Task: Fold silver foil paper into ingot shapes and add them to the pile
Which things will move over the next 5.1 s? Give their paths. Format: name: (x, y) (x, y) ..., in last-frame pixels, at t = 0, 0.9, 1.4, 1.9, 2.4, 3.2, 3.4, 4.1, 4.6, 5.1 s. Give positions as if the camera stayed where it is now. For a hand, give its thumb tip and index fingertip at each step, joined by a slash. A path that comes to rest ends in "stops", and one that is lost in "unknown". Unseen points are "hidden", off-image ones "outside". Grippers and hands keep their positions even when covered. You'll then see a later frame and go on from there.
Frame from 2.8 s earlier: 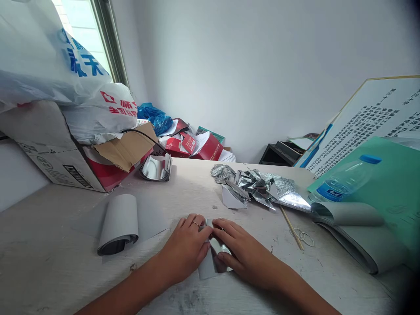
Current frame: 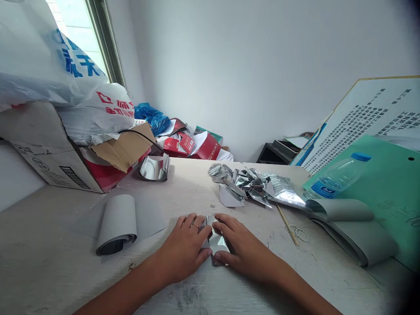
left hand: (210, 249)/(212, 233) (211, 249)/(214, 231) (210, 248)/(214, 230) (205, 244)/(214, 231) (202, 244)/(208, 226) (204, 248)/(216, 237) (205, 252)/(216, 246) (208, 250)/(216, 245) (208, 252)/(213, 251) (208, 252)/(213, 251)

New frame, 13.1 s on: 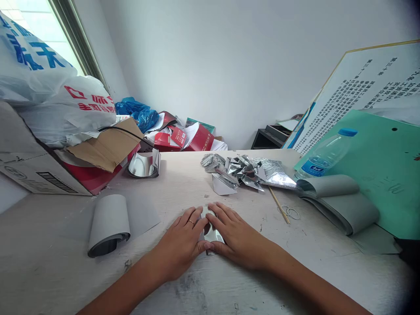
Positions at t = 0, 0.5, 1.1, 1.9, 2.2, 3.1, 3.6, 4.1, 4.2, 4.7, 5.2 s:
left hand: (211, 243)/(210, 224) (208, 248)/(210, 225) (207, 249)/(208, 225) (208, 249)/(208, 224) (209, 252)/(209, 222) (206, 246)/(206, 230) (205, 243)/(207, 226) stops
right hand: (208, 247)/(204, 218) (209, 243)/(204, 221) (219, 226)/(217, 231) (219, 231)/(211, 227) (217, 239)/(208, 222) stops

